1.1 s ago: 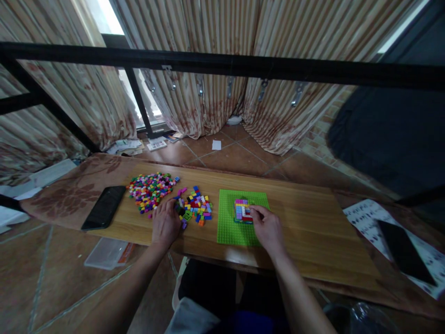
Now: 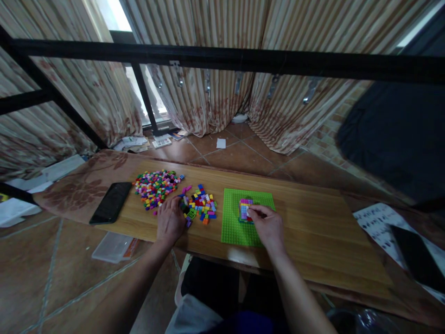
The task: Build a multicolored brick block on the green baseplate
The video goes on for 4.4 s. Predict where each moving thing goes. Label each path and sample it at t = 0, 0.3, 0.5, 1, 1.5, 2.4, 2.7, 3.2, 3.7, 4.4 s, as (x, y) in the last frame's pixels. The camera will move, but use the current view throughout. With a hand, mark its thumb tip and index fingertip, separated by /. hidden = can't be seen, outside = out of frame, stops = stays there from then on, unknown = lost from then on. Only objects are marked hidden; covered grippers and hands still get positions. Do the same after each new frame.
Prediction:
light blue brick: hidden hidden hidden hidden hidden hidden hidden (201, 208) (201, 207) (248, 211)
right hand: (250, 210)/(248, 209) (250, 210)/(247, 209) (250, 210)/(247, 208) (254, 210)/(250, 208) (248, 221)/(244, 217) (206, 210)/(202, 207) (202, 211)/(201, 209) (203, 212)/(202, 210) (202, 209)/(201, 208) (252, 217)/(248, 212)

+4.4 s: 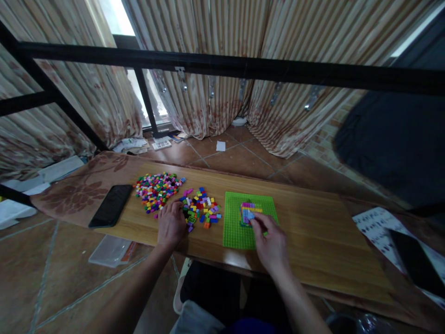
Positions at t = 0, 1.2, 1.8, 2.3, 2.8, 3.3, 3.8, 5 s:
light blue brick: (250, 215) (253, 235) (245, 241) (215, 229) (214, 227) hidden hidden hidden
white brick: hidden hidden hidden hidden hidden (243, 231) (254, 215) (252, 214)
left hand: (181, 210)/(184, 207) (193, 212)/(193, 203) (181, 211)/(182, 204) (188, 203)/(187, 199) (189, 202)/(190, 200) (250, 231)/(244, 224) (237, 211)/(235, 206) (243, 212)/(243, 205)
right hand: (254, 221)/(250, 216) (260, 227)/(256, 224) (247, 238)/(246, 237) (218, 233)/(214, 234) (215, 228)/(209, 225) (243, 240)/(241, 223) (256, 220)/(254, 211) (255, 216)/(253, 216)

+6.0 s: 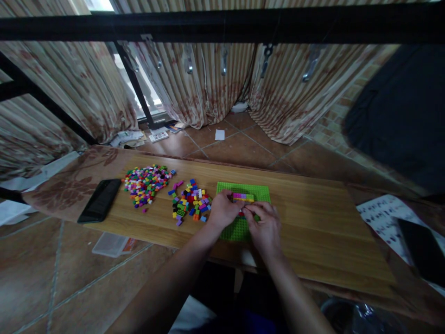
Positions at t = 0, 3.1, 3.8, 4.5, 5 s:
red brick: hidden hidden (191, 199) (192, 196) (261, 219)
lime green brick: hidden hidden hidden (177, 208) (204, 217)
left hand: (242, 202)/(236, 197) (131, 219)/(137, 210) (180, 216)/(179, 213) (178, 212)/(176, 208) (201, 216)/(207, 211)
right hand: (244, 209)/(243, 209) (197, 210)/(190, 209) (191, 201)/(188, 198) (192, 194)/(189, 195) (268, 218)/(265, 213)

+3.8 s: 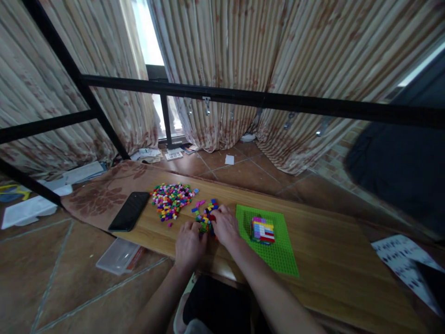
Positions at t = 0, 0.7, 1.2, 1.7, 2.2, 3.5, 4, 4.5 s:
red brick: (213, 218) (218, 214) (284, 244) (283, 233) (273, 227) (269, 227) stops
lime green brick: hidden (203, 225) (231, 235) (245, 234) (250, 230) (250, 235) stops
left hand: (203, 233)/(202, 230) (204, 229)/(201, 225) (230, 234)/(232, 231) (247, 233)/(245, 230) (254, 229)/(247, 229) (252, 235)/(248, 234) (254, 239)/(255, 229) (251, 240)/(252, 231)
right hand: (214, 220)/(211, 216) (218, 213)/(214, 214) (291, 244)/(286, 239) (284, 235)/(282, 230) (277, 232)/(272, 225) (273, 231)/(272, 228) (271, 229)/(271, 227) (267, 222)/(271, 216)

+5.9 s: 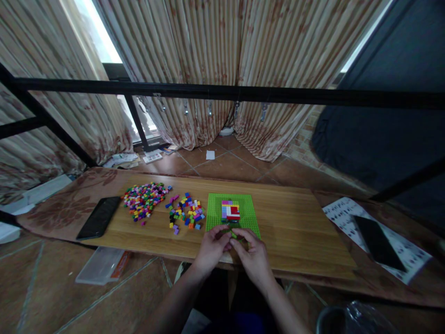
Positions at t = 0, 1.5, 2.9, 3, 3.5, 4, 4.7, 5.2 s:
lime green brick: (233, 236) (235, 213) stops
dark blue brick: hidden hidden hidden hidden (186, 222) (191, 223) (244, 210) (240, 209)
left hand: (233, 233)/(231, 228) (224, 225)/(231, 212) (211, 242)/(215, 223) (189, 241)/(191, 224) (165, 222)/(170, 218) stops
right hand: (232, 241)/(231, 232) (240, 208)/(239, 205) (246, 212)/(246, 209) (241, 219)/(240, 215) (185, 226)/(183, 221) (190, 227)/(188, 221) (244, 213)/(243, 206) (240, 212)/(239, 206)

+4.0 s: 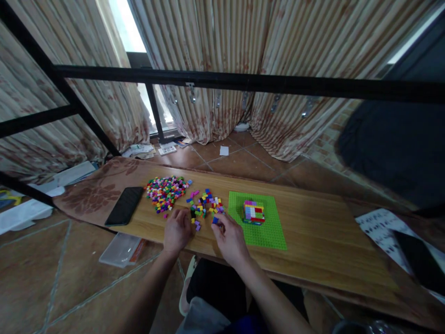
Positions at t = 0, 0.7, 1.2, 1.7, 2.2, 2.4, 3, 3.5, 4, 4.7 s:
dark blue brick: (216, 221) (270, 212) (265, 211) stops
light purple brick: (197, 225) (197, 225) (197, 225) (197, 225) (197, 225) (197, 225) (197, 225) (197, 225) (202, 230) (210, 236)
right hand: (214, 225)/(211, 218) (270, 215)/(267, 208) (265, 214)/(262, 207) (268, 211)/(262, 207) (264, 209)/(263, 207) (263, 209)/(263, 207) (261, 208)/(262, 207) (225, 236)/(221, 233) (207, 239)/(203, 238) (212, 239)/(208, 238)

